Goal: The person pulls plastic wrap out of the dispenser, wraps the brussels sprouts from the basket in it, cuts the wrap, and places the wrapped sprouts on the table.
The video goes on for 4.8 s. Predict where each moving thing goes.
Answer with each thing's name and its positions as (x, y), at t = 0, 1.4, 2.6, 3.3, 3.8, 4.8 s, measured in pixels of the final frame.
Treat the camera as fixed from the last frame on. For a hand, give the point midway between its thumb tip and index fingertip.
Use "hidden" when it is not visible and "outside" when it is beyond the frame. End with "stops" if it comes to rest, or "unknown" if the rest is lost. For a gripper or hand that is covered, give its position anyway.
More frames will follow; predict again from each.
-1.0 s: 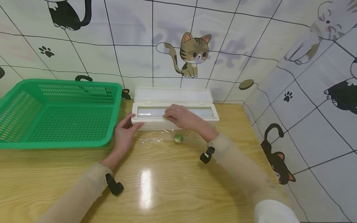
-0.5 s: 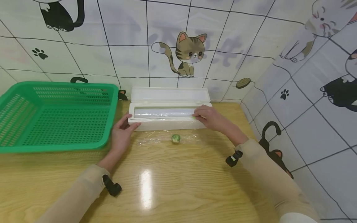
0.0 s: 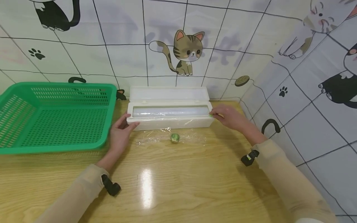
sheet of clear plastic wrap: (170, 136) (172, 133) (167, 133) (167, 137) (168, 141) (168, 145)
left hand: (136, 118) (144, 120) (144, 126) (143, 132) (144, 143) (142, 149)
right hand: (214, 116) (207, 119) (205, 120) (209, 130) (207, 140) (207, 150)

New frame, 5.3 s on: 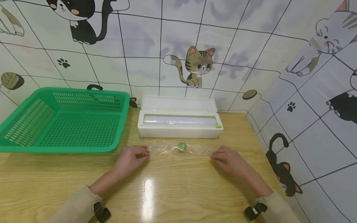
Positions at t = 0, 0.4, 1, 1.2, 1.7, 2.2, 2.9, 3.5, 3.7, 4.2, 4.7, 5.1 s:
brussels sprout: (182, 147) (182, 147) (182, 146) (181, 146) (183, 144) (179, 145) (179, 145) (178, 144) (178, 145) (179, 145) (178, 145) (176, 153)
left hand: (151, 156) (157, 151) (180, 145) (183, 145) (183, 144) (180, 147) (181, 146) (180, 144) (180, 145) (179, 146) (177, 147) (175, 153)
right hand: (214, 160) (213, 153) (185, 150) (184, 146) (187, 144) (184, 146) (183, 144) (183, 145) (183, 147) (183, 146) (183, 148) (182, 155)

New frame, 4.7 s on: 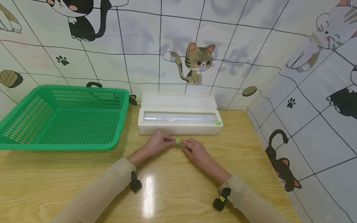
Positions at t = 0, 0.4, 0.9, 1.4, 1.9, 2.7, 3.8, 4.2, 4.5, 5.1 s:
brussels sprout: (178, 142) (177, 150) (177, 156) (177, 162) (174, 164) (172, 167) stops
sheet of clear plastic wrap: (178, 142) (177, 150) (177, 156) (176, 160) (174, 164) (172, 169) (170, 174) (170, 174) (169, 173) (169, 171)
left hand: (178, 144) (175, 150) (174, 155) (175, 154) (177, 155) (178, 157) (165, 156) (170, 162) stops
right hand: (183, 145) (183, 152) (184, 162) (182, 170) (179, 179) (175, 186) (181, 162) (177, 163) stops

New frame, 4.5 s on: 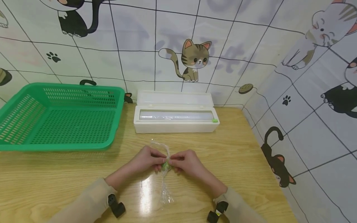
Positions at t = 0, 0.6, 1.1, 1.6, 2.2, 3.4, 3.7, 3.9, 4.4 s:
brussels sprout: (166, 166) (166, 166) (167, 167) (168, 166) (167, 164) (168, 159) (167, 160) (167, 157) (167, 155)

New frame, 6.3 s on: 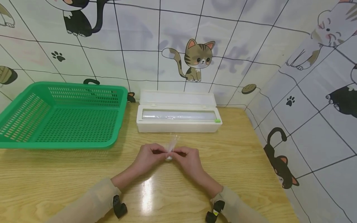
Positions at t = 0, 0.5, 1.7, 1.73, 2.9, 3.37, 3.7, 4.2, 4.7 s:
sheet of clear plastic wrap: (171, 149) (170, 152) (169, 155) (169, 155) (168, 156) stops

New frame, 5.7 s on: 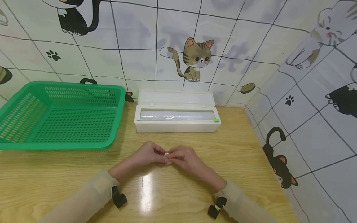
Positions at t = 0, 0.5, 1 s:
brussels sprout: (167, 159) (167, 158) (167, 147)
sheet of clear plastic wrap: (167, 158) (167, 157) (167, 147)
left hand: (171, 159) (170, 156) (170, 148)
right hand: (169, 160) (170, 155) (168, 150)

